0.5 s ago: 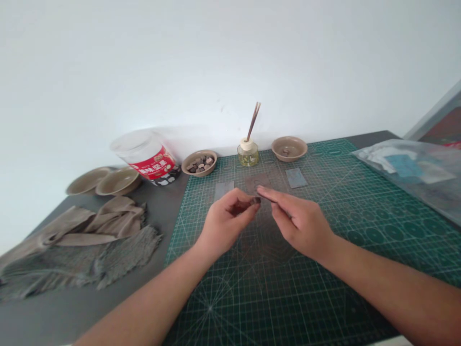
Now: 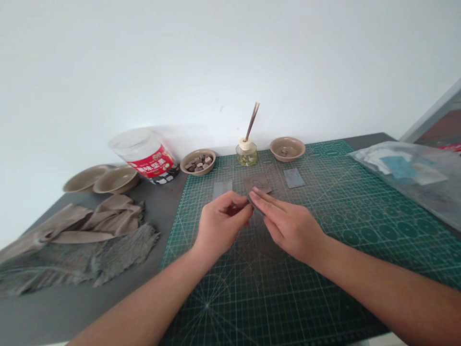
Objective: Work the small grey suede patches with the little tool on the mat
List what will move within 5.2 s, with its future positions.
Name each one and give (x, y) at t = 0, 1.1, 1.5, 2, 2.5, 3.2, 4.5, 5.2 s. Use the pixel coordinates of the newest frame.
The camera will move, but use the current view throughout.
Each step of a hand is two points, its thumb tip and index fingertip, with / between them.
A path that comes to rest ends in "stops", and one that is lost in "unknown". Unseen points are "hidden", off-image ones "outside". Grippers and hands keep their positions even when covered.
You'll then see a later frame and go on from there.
grey sandpaper patch: (256, 205) (254, 209) (260, 203) (256, 207) (256, 224) (259, 225) (252, 227) (250, 228)
small wooden bead: (249, 202) (248, 206) (250, 203) (248, 203) (245, 198) (266, 201) (253, 228) (252, 223)
left hand: (252, 207)/(248, 213) (253, 210)/(245, 216) (255, 209)/(245, 211) (253, 209)/(243, 213) (251, 204)/(243, 198) (253, 222)/(263, 210) (249, 227)/(252, 222) (245, 222)/(250, 221)
right hand: (267, 214)/(250, 195) (267, 217)/(246, 200) (269, 210)/(253, 191) (267, 214)/(249, 196) (264, 213)/(259, 193) (267, 207)/(264, 200) (256, 238)/(257, 242) (257, 235)/(259, 241)

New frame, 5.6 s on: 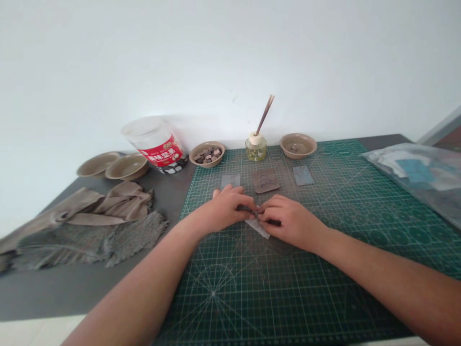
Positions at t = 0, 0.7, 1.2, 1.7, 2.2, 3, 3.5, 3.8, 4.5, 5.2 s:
small wooden bead: (258, 213) (266, 218) (263, 220) (261, 223) (269, 224) (259, 213) (262, 214) (266, 218) (263, 217) (265, 221)
right hand: (261, 223)/(263, 229) (266, 227)/(267, 232) (263, 227)/(266, 231) (262, 229)/(266, 233) (272, 235)/(274, 239) (260, 220)/(263, 223) (265, 223)/(270, 227) (270, 225)/(273, 229) (265, 224)/(269, 230) (265, 225)/(270, 230)

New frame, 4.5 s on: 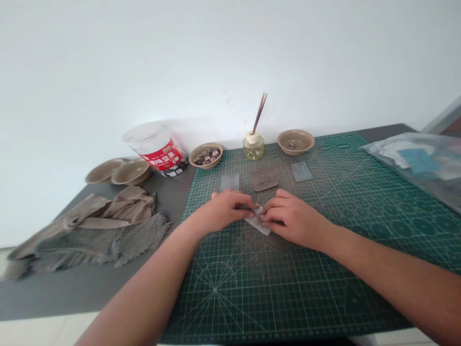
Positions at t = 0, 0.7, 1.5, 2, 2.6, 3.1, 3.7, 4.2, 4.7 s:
grey sandpaper patch: (258, 222) (258, 222) (262, 222) (266, 212) (256, 202) hidden hidden (198, 191) hidden
small wooden bead: (262, 215) (264, 219) (276, 200) (287, 184) (290, 185) (283, 192) (244, 178) (252, 185) (239, 174)
left hand: (254, 215)/(257, 213) (253, 215)/(257, 212) (256, 226)/(258, 209) (260, 216)/(263, 207) (252, 206)/(265, 202) (220, 181)/(218, 180) (250, 177)/(244, 177) (253, 187)/(254, 181) (241, 176)/(241, 171)
right hand: (264, 222)/(268, 227) (264, 223)/(269, 227) (279, 205)/(275, 199) (290, 190)/(289, 184) (291, 190)/(290, 184) (284, 200)/(282, 194) (257, 175)/(257, 157) (245, 108)/(250, 115) (243, 119)/(251, 126)

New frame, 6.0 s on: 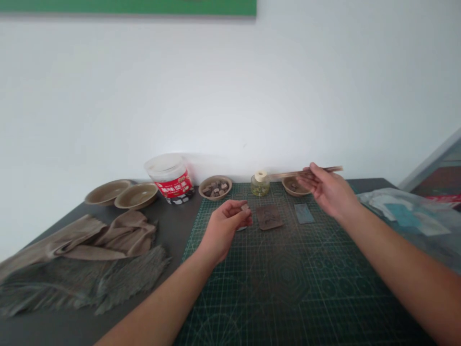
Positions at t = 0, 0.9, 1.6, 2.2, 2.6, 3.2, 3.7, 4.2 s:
small wooden bead: (246, 208) (262, 219) (259, 218) (262, 222) (261, 222) (262, 224) (257, 219) (257, 218)
bunch of diffuser reeds: (309, 172) (296, 206) (297, 206) (313, 164) (288, 157) (283, 159) (267, 148) (267, 161)
left hand: (252, 211)/(248, 205) (267, 227)/(261, 218) (267, 227)/(262, 217) (268, 230)/(263, 222) (267, 231)/(262, 221) (268, 232)/(264, 223) (264, 228)/(258, 219) (263, 225)/(257, 217)
right hand: (310, 164)/(307, 169) (302, 197)/(297, 201) (303, 196)/(298, 201) (315, 158)/(311, 162) (283, 151)/(282, 159) (279, 153)/(278, 161) (263, 143)/(265, 148) (259, 164)/(266, 168)

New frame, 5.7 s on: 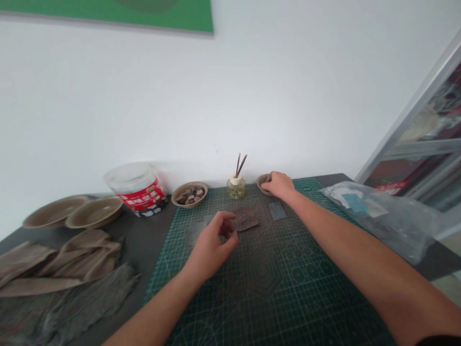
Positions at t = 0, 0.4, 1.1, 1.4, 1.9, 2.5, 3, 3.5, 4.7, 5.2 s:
small wooden bead: hidden hidden hidden hidden hidden (207, 187) (254, 228) hidden (241, 228) (240, 231)
blue-grey sandpaper patch: (277, 210) (277, 210) (277, 210) (277, 210) (277, 210) (277, 210) (277, 210) (277, 213) (259, 223) (248, 229)
left hand: (235, 233)/(236, 220) (235, 235)/(238, 222) (236, 236)/(239, 223) (243, 262)/(249, 259) (239, 265)/(241, 263) (230, 235)/(239, 230) (250, 245)/(249, 237) (252, 262)/(251, 253) (244, 233)/(239, 229) (244, 235)/(240, 230)
right hand: (264, 185)/(268, 186) (264, 185)/(268, 180) (266, 181)/(273, 182) (203, 199)/(204, 199) (182, 203)/(182, 196) (203, 191)/(209, 200) (258, 229)/(262, 235) (275, 221)/(275, 212) (253, 228)/(251, 228) (250, 235)/(240, 230)

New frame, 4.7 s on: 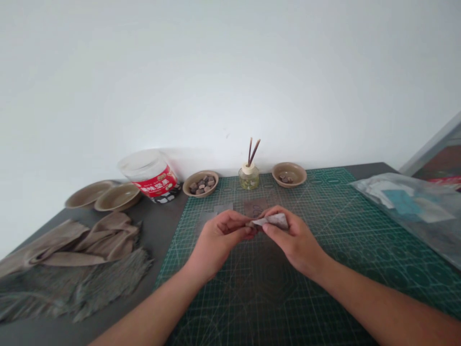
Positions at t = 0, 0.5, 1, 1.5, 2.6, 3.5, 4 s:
small wooden bead: (251, 225) (249, 227) (243, 230) hidden (247, 226) (247, 226) (242, 222)
blue-grey sandpaper patch: (272, 221) (259, 226) (248, 232) hidden hidden (258, 229) (267, 224)
left hand: (253, 231)/(248, 225) (254, 232)/(250, 226) (250, 232)/(248, 228) (251, 232)/(246, 234) (252, 232)/(245, 235) (250, 233)/(243, 235) (248, 229)/(239, 229)
right hand: (264, 226)/(262, 225) (260, 234)/(250, 228) (257, 241)/(242, 221) (258, 244)/(242, 225) (262, 243)/(243, 224) (264, 240)/(246, 218) (264, 227)/(259, 219)

